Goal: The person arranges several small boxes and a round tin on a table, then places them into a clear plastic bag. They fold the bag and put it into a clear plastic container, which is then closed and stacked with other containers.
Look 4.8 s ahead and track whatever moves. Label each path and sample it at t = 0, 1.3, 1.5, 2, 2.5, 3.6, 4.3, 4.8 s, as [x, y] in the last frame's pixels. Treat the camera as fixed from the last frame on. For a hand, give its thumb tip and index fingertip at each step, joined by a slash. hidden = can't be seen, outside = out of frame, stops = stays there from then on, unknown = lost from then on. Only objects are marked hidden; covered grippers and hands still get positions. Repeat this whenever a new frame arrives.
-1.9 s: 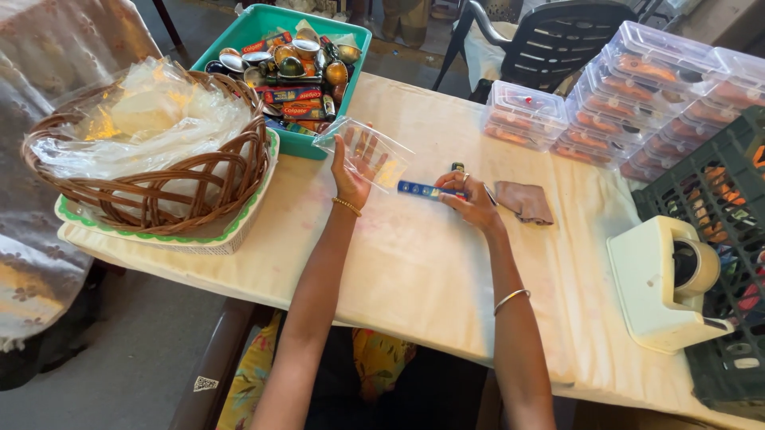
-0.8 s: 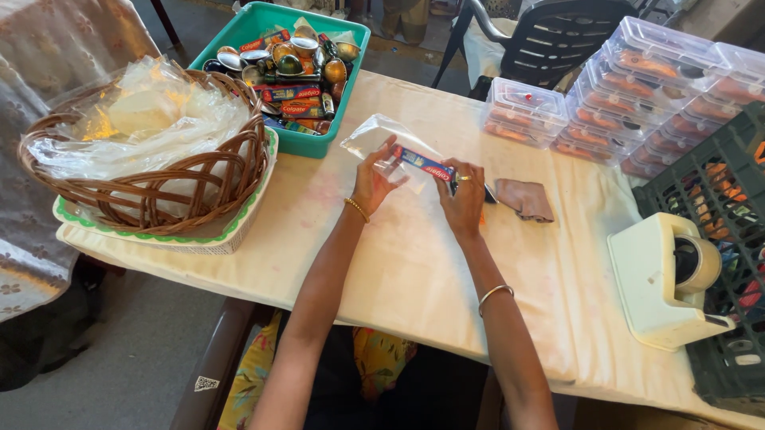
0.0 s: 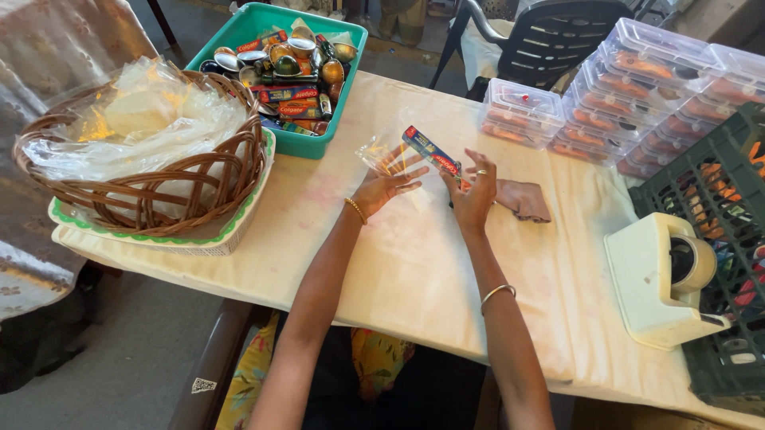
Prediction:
clear plastic bag: [392, 165] [414, 192] [415, 194] [420, 195] [416, 191] [396, 161] [408, 174] [416, 178]
small Colgate toothpaste box: [432, 152] [425, 170] [423, 168] [425, 168] [425, 170] [381, 138] [399, 149] [411, 154]
small dark green bottle: hidden hidden hidden hidden hidden [470, 149] [426, 172] [422, 170]
left hand: [409, 174]/[405, 142] [404, 166]/[402, 158] [405, 167]/[404, 160] [410, 176]/[406, 163] [412, 167]/[405, 161] [368, 144]/[370, 145] [384, 151]/[384, 152] [399, 168]/[395, 156]
right hand: [441, 174]/[471, 148] [430, 183]/[444, 168] [430, 180]/[446, 169] [434, 180]/[451, 164] [433, 180]/[451, 168] [474, 163]/[488, 156] [440, 182]/[447, 169] [435, 181]/[453, 168]

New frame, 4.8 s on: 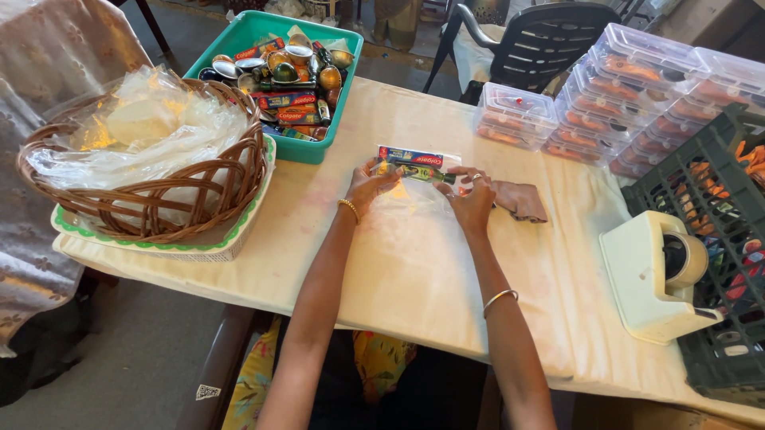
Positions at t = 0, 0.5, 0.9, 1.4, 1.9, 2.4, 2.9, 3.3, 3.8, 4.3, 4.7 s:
clear plastic bag: [415, 182] [415, 184] [413, 179] [382, 140] [393, 142] [409, 153] [412, 166] [411, 171] [421, 177] [417, 185] [416, 187]
small Colgate toothpaste box: [410, 158] [410, 160] [408, 157] [363, 132] [369, 129] [388, 140] [400, 146] [403, 149] [413, 156] [411, 166] [410, 168]
small dark green bottle: [421, 173] [413, 174] [407, 171] [371, 144] [378, 138] [394, 151] [400, 160] [403, 163] [408, 169] [408, 177] [408, 179]
orange sachet: hidden hidden hidden [465, 200] [457, 177] [475, 164] [481, 155] [462, 172] [454, 179] [451, 193] [439, 198]
left hand: [399, 172]/[393, 160] [401, 175]/[395, 164] [401, 176]/[394, 161] [373, 154]/[371, 147] [372, 145]/[369, 138] [392, 162]/[386, 150] [398, 170]/[391, 156] [399, 168]/[394, 157] [405, 175]/[402, 165] [411, 185]/[388, 159] [398, 176]/[377, 150]
right hand: [434, 184]/[451, 171] [434, 185]/[454, 176] [440, 181]/[453, 180] [463, 197]/[480, 198] [457, 181]/[470, 176] [481, 159]/[502, 158] [494, 159]/[507, 161] [480, 158]/[482, 161] [472, 165]/[472, 165] [465, 178]/[470, 176] [458, 190]/[463, 185]

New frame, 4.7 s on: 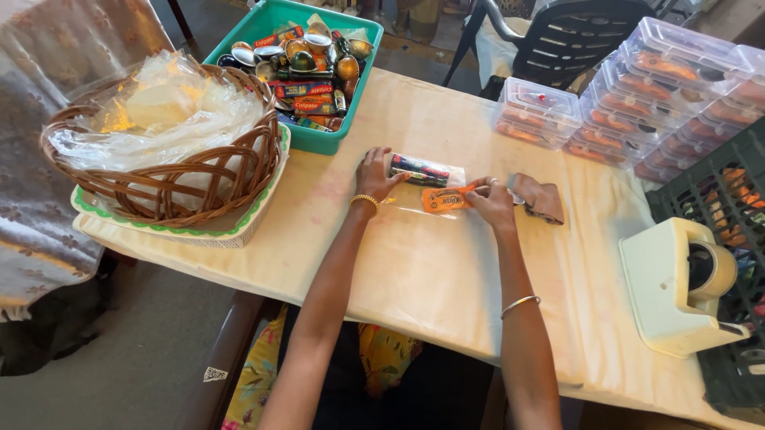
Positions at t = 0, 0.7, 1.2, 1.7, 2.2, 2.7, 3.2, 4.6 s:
small Colgate toothpaste box: [420, 167] [420, 171] [423, 173] [423, 172] [413, 167] [407, 165] [459, 180] [457, 184]
small dark green bottle: [417, 178] [415, 180] [413, 181] [413, 182] [395, 173] [393, 174] [439, 185] [440, 182]
orange sachet: [447, 199] [407, 197] [404, 198] [406, 200] [381, 185] [398, 185] [415, 185] [417, 181]
left hand: [407, 174]/[387, 147] [389, 162]/[387, 160] [386, 161]/[387, 157] [387, 161]/[391, 153] [440, 220]/[432, 192] [445, 191]/[445, 181] [421, 146]/[423, 146] [424, 158]/[426, 153]
right hand: [467, 192]/[473, 187] [444, 199]/[449, 190] [440, 200]/[437, 196] [455, 189]/[453, 186] [475, 183]/[473, 181] [476, 183]/[480, 177] [433, 202]/[438, 174] [480, 165]/[484, 161]

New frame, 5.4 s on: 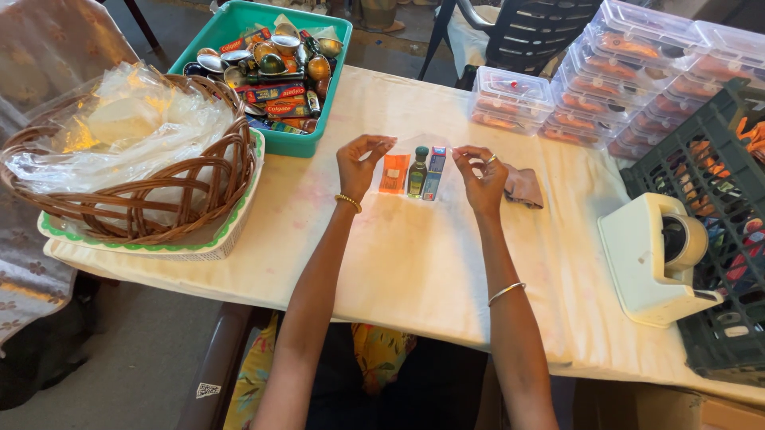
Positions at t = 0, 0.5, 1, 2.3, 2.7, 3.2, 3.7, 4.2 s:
clear plastic bag: [414, 171] [411, 167] [412, 165] [413, 168] [416, 171] [427, 162] [426, 162] [437, 167]
small Colgate toothpaste box: [434, 173] [430, 172] [432, 170] [432, 175] [434, 177] [446, 163] [445, 163] [457, 167]
small dark green bottle: [417, 173] [415, 170] [416, 168] [416, 171] [418, 174] [431, 161] [432, 161] [442, 165]
orange sachet: [394, 173] [393, 165] [396, 165] [396, 166] [399, 167] [413, 164] [412, 165] [423, 166]
left hand: [389, 144]/[390, 139] [377, 147]/[384, 146] [368, 127]/[367, 136] [390, 140]/[388, 132] [391, 143]/[391, 141] [400, 170]/[398, 170] [395, 174]/[395, 177] [387, 177]/[392, 177]
right hand: [456, 154]/[458, 151] [454, 162]/[447, 158] [458, 162]/[448, 159] [443, 164]/[457, 159] [446, 171]/[457, 158] [464, 178]/[463, 181] [462, 181]/[459, 183] [481, 185]/[475, 184]

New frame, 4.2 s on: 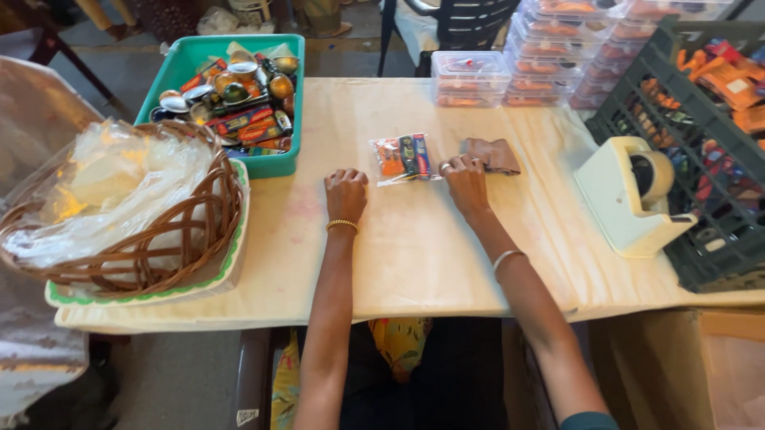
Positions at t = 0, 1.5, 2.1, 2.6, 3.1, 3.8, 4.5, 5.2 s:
clear plastic container with hinged lid: hidden hidden outside outside [705, 244] [406, 145] [397, 152] [419, 164]
left hand: [361, 184]/[365, 183] [395, 205]/[390, 190] [396, 206]/[393, 192] [397, 205]/[394, 191] [394, 188]/[382, 176] [387, 180]/[344, 127] [381, 178]/[346, 127] [399, 193]/[368, 131]
right hand: [450, 173]/[444, 173] outside/[735, 404] [689, 386]/[713, 356] unknown

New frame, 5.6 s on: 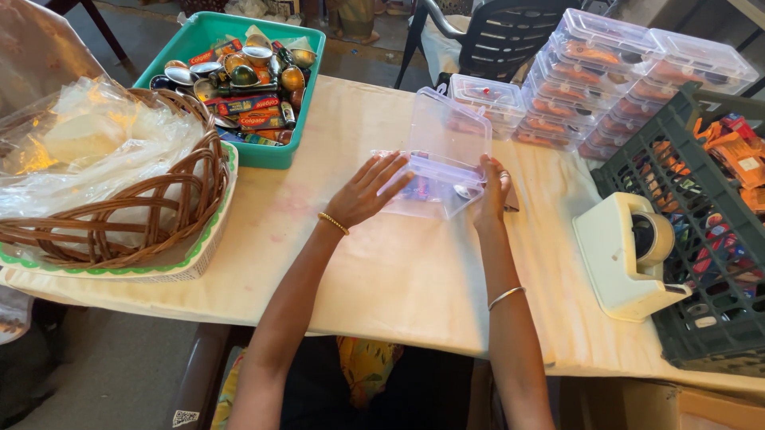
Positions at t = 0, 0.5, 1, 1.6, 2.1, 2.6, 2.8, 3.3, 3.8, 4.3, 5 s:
clear plastic bag: [404, 183] [404, 183] [407, 174] [423, 180] [423, 178] [444, 170] [484, 153] [411, 169] [400, 180] [397, 181] [394, 184]
small Colgate toothpaste box: [422, 188] [422, 188] [422, 163] [436, 166] [437, 166] [450, 156] [496, 137] [409, 149] [397, 167] [394, 167] [391, 170]
small dark green bottle: [409, 177] [409, 177] [410, 170] [427, 173] [428, 174] [444, 165] [485, 148] [409, 160] [398, 175] [393, 175] [389, 182]
orange sachet: [390, 177] [390, 177] [395, 180] [415, 185] [414, 185] [437, 181] [469, 166] [407, 180] [402, 189] [398, 191] [397, 199]
clear plastic container with hinged lid: [440, 173] [383, 129] [368, 123] [364, 135] [363, 142] [368, 155] [380, 164] [402, 182] [400, 186] stops
left hand: [389, 189]/[411, 169] [384, 178]/[344, 126] [374, 172]/[311, 121] [371, 175]/[313, 127] [370, 180]/[315, 130] [371, 186]/[320, 137] [375, 200]/[332, 145] [384, 221]/[356, 155] [380, 213]/[350, 146] [379, 194]/[367, 154] [375, 197]/[374, 172]
right hand: [491, 157]/[490, 158] [458, 176]/[458, 168] [403, 196]/[410, 192] [444, 185]/[462, 201] [438, 195]/[449, 210] [471, 168]/[471, 173] [498, 162]/[496, 167] [452, 165]/[449, 165] [430, 174]/[430, 175] [423, 174]/[423, 177] [415, 179]/[424, 164]

